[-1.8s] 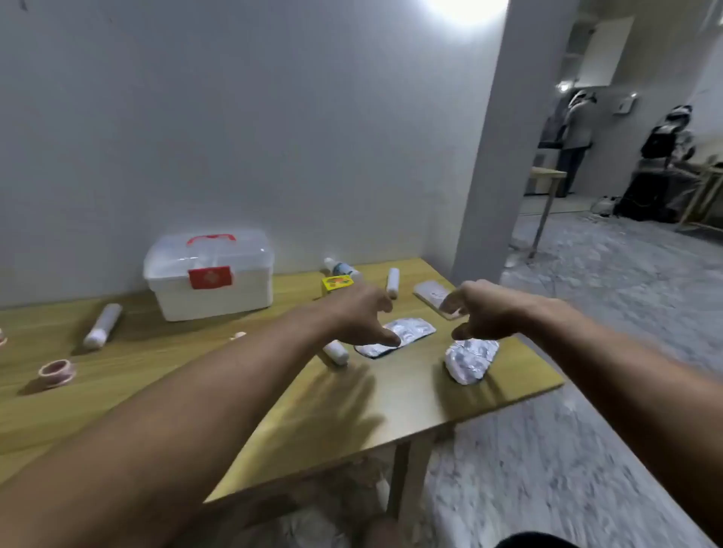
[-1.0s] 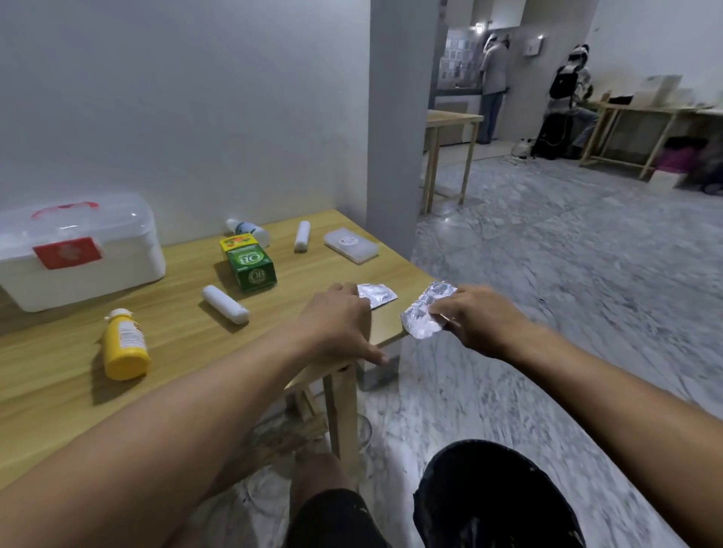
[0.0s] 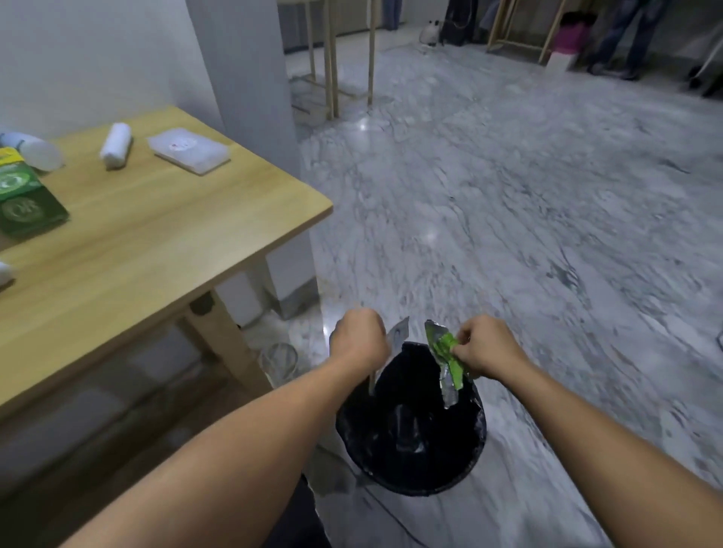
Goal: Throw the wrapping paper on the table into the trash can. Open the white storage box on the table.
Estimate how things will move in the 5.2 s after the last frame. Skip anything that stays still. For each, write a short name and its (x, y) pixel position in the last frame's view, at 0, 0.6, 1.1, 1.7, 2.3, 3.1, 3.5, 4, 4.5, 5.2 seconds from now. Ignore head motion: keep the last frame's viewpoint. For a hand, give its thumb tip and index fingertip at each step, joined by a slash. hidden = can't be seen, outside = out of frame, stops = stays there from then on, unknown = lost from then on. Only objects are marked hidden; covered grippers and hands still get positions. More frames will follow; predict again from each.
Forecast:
flat silver foil wrapper: (393, 339) (394, 427) (394, 427) hidden hidden hidden hidden hidden hidden hidden
crumpled silver and green wrapper: (445, 360) (420, 435) (420, 435) hidden hidden hidden hidden hidden hidden hidden
left hand: (379, 335)/(377, 348) (393, 358)/(384, 359) (360, 261)/(342, 254) outside outside outside outside outside outside outside
right hand: (459, 350)/(459, 355) (435, 363)/(434, 366) (378, 263)/(384, 251) outside outside outside outside outside outside outside

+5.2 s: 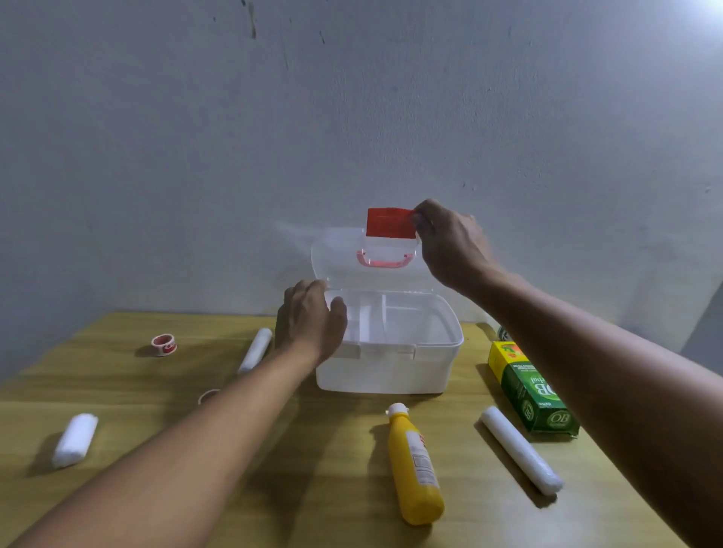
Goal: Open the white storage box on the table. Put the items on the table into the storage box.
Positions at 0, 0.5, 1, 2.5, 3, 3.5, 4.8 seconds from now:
green and yellow medicine carton: (532, 390) (532, 390) (532, 390) (435, 319) (403, 338) (399, 343) (399, 343)
flat clear plastic packet: (685, 411) (685, 411) (685, 411) (685, 411) (685, 411) hidden (634, 349)
left hand: (333, 294)/(325, 284) (366, 310)/(332, 282) (369, 315)/(337, 286) (360, 323)/(343, 289) (364, 321)/(345, 288) (367, 319)/(350, 296) (413, 325)/(394, 311)
right hand: (417, 211)/(411, 216) (415, 192)/(423, 202) (439, 229)/(451, 214) (463, 308)/(447, 303) (408, 345)/(406, 328) (428, 320)/(428, 305) (632, 384)/(643, 362)

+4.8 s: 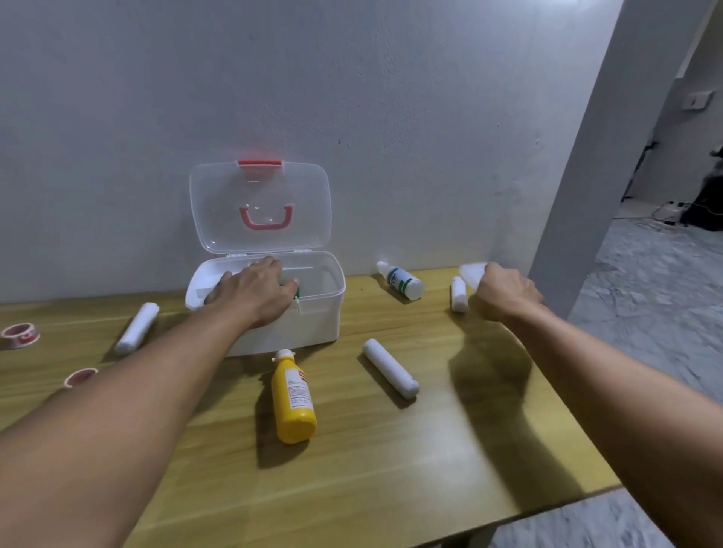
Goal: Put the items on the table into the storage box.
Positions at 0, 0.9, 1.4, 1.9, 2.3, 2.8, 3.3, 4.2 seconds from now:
flat clear plastic packet: (474, 273) (284, 283) (284, 284) (284, 284) (284, 284) (284, 284) hidden hidden
yellow bottle: (293, 398) (293, 398) (293, 398) (293, 398) (290, 402) (300, 252) (283, 286) (285, 288)
left hand: (294, 277)/(280, 268) (252, 276)/(243, 258) (253, 280)/(244, 260) (260, 276)/(243, 273) (254, 278)/(244, 269) (241, 281)/(244, 264) stops
right hand: (477, 302)/(486, 285) (288, 296)/(287, 254) (300, 278)/(301, 274) (349, 320)/(361, 319) (258, 380)/(298, 379) (288, 236)/(303, 234) (276, 288)/(284, 272) (392, 282)/(397, 280)

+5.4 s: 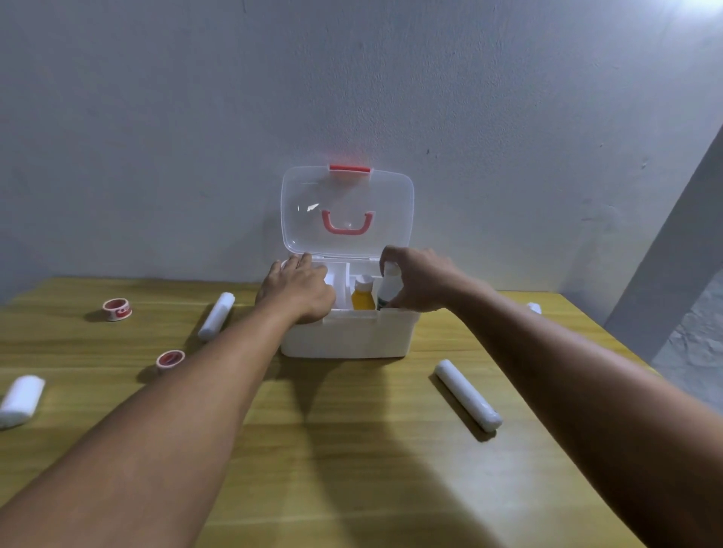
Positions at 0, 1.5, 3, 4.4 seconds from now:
long white gauze roll: (468, 395) hidden (469, 413) (387, 299)
white gauze roll: (534, 308) (527, 339) (494, 412) (403, 299)
left hand: (323, 282)/(322, 263) (316, 274)/(310, 278) (338, 271)/(331, 259) (327, 263)/(324, 277)
right hand: (384, 306)/(380, 267) (500, 317)/(511, 311) (437, 383)/(422, 376) (402, 259)/(399, 253)

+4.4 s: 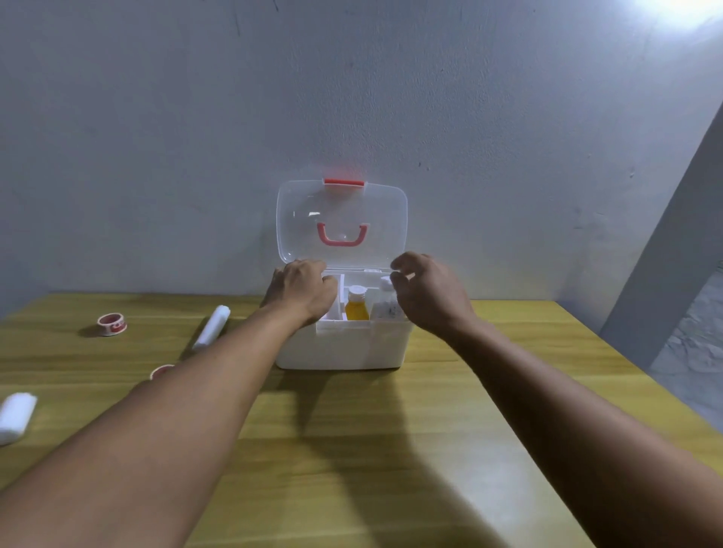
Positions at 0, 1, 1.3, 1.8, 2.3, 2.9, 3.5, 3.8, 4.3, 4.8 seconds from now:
red and white tape roll: (162, 372) (162, 372) (162, 372) (162, 372) (160, 377) (143, 328) (260, 295) (306, 303) (308, 312) (302, 313)
red and white tape roll: (111, 324) (111, 324) (111, 324) (111, 324) (111, 324) (180, 312) (255, 299) (295, 292) (289, 298) (283, 305)
left hand: (320, 276)/(317, 289) (302, 237)/(291, 242) (297, 239)/(300, 244) (186, 307)/(197, 308) (179, 385)/(169, 359) (152, 332)/(146, 326) (267, 296)/(265, 289) (315, 305)/(312, 299) (297, 314)/(304, 324) (264, 309)/(259, 291)
right hand: (394, 270)/(392, 264) (393, 265)/(393, 272) (384, 255)/(396, 245) (381, 260)/(385, 287) (360, 311)/(385, 287) (365, 312)/(392, 299) (364, 310)/(393, 291) stops

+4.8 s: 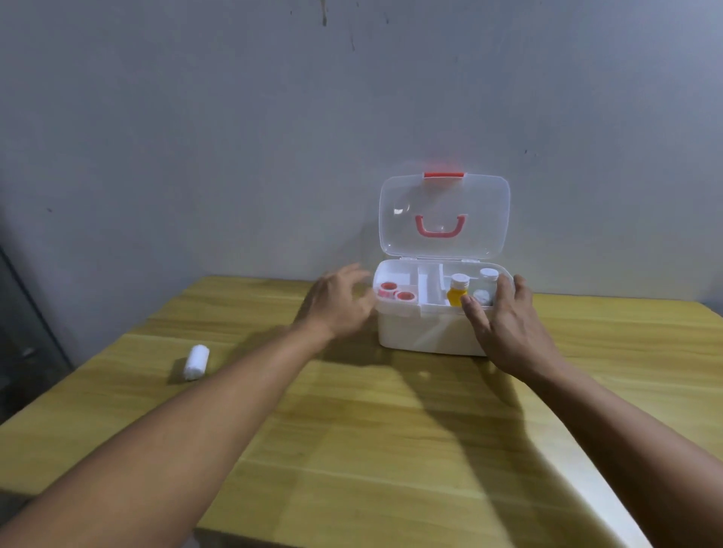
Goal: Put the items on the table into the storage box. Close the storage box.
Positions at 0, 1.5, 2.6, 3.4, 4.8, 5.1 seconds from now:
slim white gauze roll: hidden (388, 236) (447, 272) stops
left hand: (375, 290)/(368, 275) (381, 253)/(377, 258) (406, 213)/(395, 203) (394, 240)/(385, 223) (432, 317)/(401, 278) (420, 303)/(402, 268)
right hand: (465, 295)/(492, 278) (466, 295)/(493, 277) (467, 293)/(496, 274) (459, 228)/(487, 183) (476, 326)/(474, 269) (494, 309)/(476, 256)

